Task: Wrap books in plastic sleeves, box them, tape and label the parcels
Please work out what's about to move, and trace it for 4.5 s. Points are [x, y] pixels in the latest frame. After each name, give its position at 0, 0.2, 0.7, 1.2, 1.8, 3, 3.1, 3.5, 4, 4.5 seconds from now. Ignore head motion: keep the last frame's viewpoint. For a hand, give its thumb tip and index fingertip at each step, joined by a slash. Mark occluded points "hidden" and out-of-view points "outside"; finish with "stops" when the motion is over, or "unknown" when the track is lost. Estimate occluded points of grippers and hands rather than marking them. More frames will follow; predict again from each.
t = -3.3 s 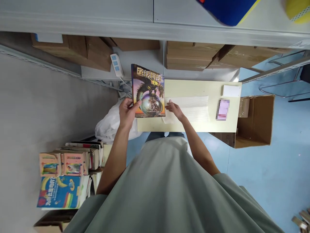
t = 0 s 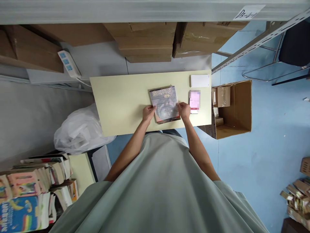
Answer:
book with dark illustrated cover: [165, 105] [165, 105] [147, 108] [111, 103] [104, 101] stops
translucent plastic sleeve: [164, 104] [164, 104] [146, 106] [109, 102] [103, 99] stops
left hand: [157, 106]/[155, 107] [158, 106]/[156, 106] [139, 108]/[137, 108] [106, 105]/[104, 105] [102, 102]/[101, 99] [93, 200]/[91, 193] [89, 214]/[85, 208] outside outside outside
right hand: [177, 103]/[177, 105] [178, 103]/[177, 105] [161, 106]/[161, 109] [130, 103]/[131, 105] [125, 100]/[124, 94] [91, 174]/[95, 160] [78, 196]/[83, 179] outside outside outside

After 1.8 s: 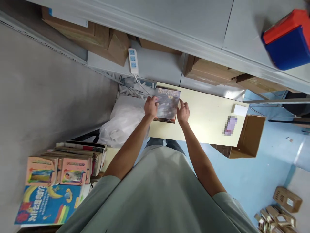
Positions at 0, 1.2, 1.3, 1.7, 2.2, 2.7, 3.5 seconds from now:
left hand: [157, 104]/[158, 101] [141, 195]/[138, 189] [134, 209]/[129, 203] outside outside outside unknown
right hand: [179, 108]/[178, 102] [155, 171]/[153, 157] [145, 189]/[144, 174] outside outside outside outside

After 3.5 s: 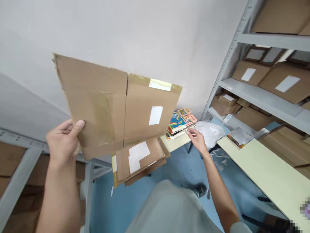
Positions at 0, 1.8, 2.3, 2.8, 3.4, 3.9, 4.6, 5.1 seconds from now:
cardboard box with white labels: [121, 110] outside outside outside outside outside outside outside
right hand: [187, 132]/[187, 129] outside unknown

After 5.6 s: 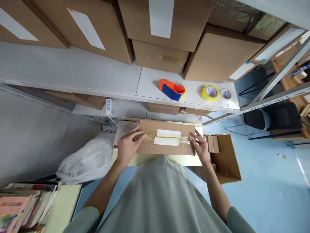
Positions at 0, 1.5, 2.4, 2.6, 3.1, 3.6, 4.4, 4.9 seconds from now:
cardboard box with white labels: [167, 137] [169, 138] [173, 137] stops
orange and blue tape dispenser: [172, 89] [172, 89] [172, 89] [172, 89] [170, 88] [159, 102] [143, 141] [136, 150]
left hand: [144, 134]/[144, 132] [144, 135]/[145, 129] [143, 135]/[147, 134] [143, 135]/[145, 133] [142, 107]/[148, 105] [116, 115]/[121, 109] [115, 136]/[120, 138] [118, 139]/[125, 141]
right hand: [189, 138]/[189, 134] [190, 140]/[189, 134] [189, 139]/[190, 134] [190, 137]/[191, 132] [169, 95]/[175, 87] [158, 112]/[167, 100] [142, 153]/[151, 134] [128, 155]/[153, 154]

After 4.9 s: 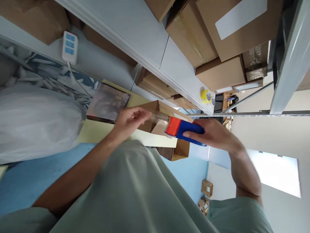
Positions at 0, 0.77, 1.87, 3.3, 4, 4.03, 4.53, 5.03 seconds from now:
cardboard box with white labels: [156, 118] [163, 122] [163, 123] [165, 124] [162, 124] [162, 124] [159, 122] [159, 122]
orange and blue tape dispenser: [184, 130] [185, 120] [180, 121] [183, 126] [196, 128] [200, 129] stops
left hand: [156, 115]/[150, 118] [151, 112]/[146, 117] [161, 129]/[162, 110] [157, 124]/[158, 112] [156, 115]/[151, 115] [155, 115]/[151, 115] [152, 116]/[147, 113] [151, 116]/[147, 114]
right hand: [180, 133]/[194, 135] [181, 120]/[200, 126] [176, 122]/[196, 127] [178, 126]/[186, 130] [193, 128]/[197, 132] [196, 129]/[201, 133] unknown

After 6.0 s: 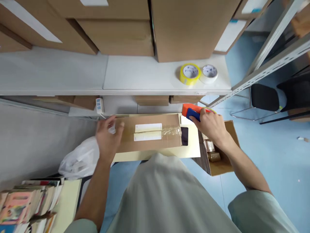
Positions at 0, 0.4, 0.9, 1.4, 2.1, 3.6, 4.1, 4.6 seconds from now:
cardboard box with white labels: [147, 133] [147, 133] [147, 133] [147, 133] [147, 133] [150, 131] [154, 133] [149, 134]
orange and blue tape dispenser: [195, 113] [154, 70] [148, 75] stops
left hand: [122, 124]/[116, 116] [139, 94]/[136, 76] [115, 102]/[110, 86] [119, 131]/[115, 122] [116, 135]/[111, 130] [121, 155]/[122, 154] [127, 138]/[127, 136] [118, 127]/[123, 131]
right hand: [192, 116]/[200, 116] [159, 79]/[164, 69] [152, 79]/[154, 71] [189, 121]/[185, 119] [187, 134]/[184, 132] [170, 153]/[173, 153] [176, 135]/[176, 135] [174, 129]/[174, 132]

